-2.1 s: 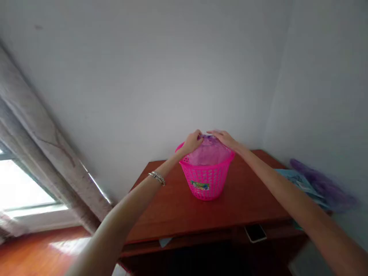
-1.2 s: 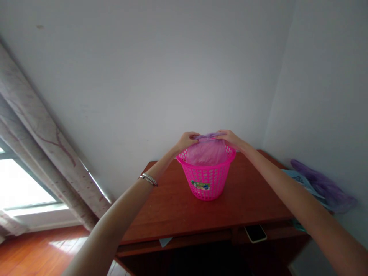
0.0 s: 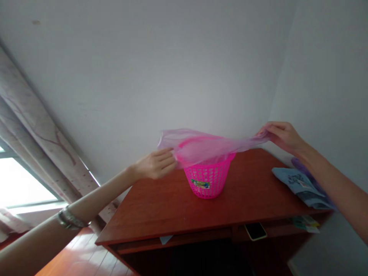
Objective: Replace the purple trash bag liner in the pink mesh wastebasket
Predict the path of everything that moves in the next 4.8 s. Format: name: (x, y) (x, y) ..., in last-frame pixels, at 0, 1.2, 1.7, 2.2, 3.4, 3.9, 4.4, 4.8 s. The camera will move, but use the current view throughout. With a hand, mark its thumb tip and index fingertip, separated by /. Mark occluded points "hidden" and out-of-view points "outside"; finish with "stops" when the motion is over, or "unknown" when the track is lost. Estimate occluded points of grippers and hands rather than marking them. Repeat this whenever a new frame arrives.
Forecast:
purple trash bag with rubbish: (207, 150) (206, 156) (206, 163) (207, 171) stops
left hand: (171, 164)/(176, 166) (184, 145)/(187, 142) unknown
right hand: (265, 126)/(261, 132) (234, 145)/(231, 143) (222, 160)/(221, 157) (231, 167)/(231, 166) (238, 167)/(236, 168) (237, 169)/(238, 170) (241, 165)/(241, 167) (245, 180)/(245, 178)

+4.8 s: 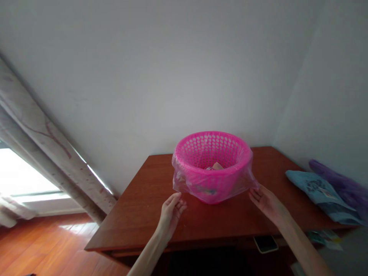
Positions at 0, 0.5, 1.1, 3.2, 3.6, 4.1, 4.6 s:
purple trash bag with rubbish: (213, 173) (212, 172) (212, 166) (213, 150) (213, 139) (215, 138) (214, 135)
left hand: (181, 194)/(179, 194) (183, 192)/(178, 190) (172, 173)/(171, 176) (180, 133)/(186, 120) (167, 117)/(166, 117) (141, 111)/(139, 113) (140, 105)/(141, 97)
right hand: (257, 186)/(257, 184) (252, 187)/(250, 182) (263, 179)/(265, 189) (240, 136)/(237, 128) (266, 122)/(260, 124) (291, 104)/(286, 108) (294, 102)/(290, 91)

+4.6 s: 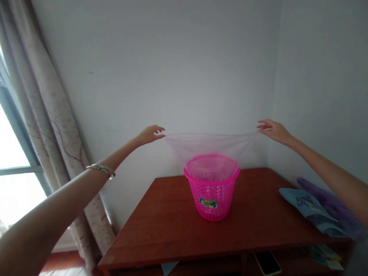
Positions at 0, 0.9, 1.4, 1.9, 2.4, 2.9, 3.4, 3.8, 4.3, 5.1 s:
purple trash bag with rubbish: (212, 156) (213, 164) (213, 166) (212, 168) (213, 135) (225, 225) (224, 246) (212, 207) stops
left hand: (163, 137)/(162, 132) (195, 145)/(197, 143) (192, 146)/(190, 148) (199, 138)/(197, 141) (191, 80)/(192, 87) (187, 115)/(184, 119) (194, 167)/(188, 177) (193, 151)/(190, 158) (202, 156)/(198, 162) (214, 165)/(217, 167)
right hand: (260, 133)/(258, 126) (231, 142)/(227, 141) (230, 144)/(230, 145) unknown

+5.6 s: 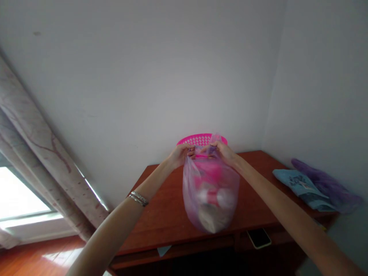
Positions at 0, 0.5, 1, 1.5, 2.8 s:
left hand: (195, 148)/(191, 151) (195, 145)/(199, 148) (198, 144)/(199, 150) (197, 141)/(196, 149) (170, 163)/(171, 159)
right hand: (210, 144)/(206, 152) (206, 145)/(205, 152) (205, 145)/(208, 152) (206, 146)/(203, 150) (237, 155)/(233, 151)

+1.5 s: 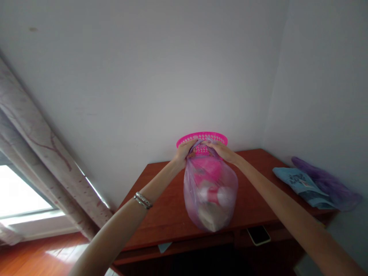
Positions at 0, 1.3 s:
left hand: (197, 139)/(197, 147) (170, 162)/(171, 157)
right hand: (207, 144)/(203, 148) (238, 154)/(234, 149)

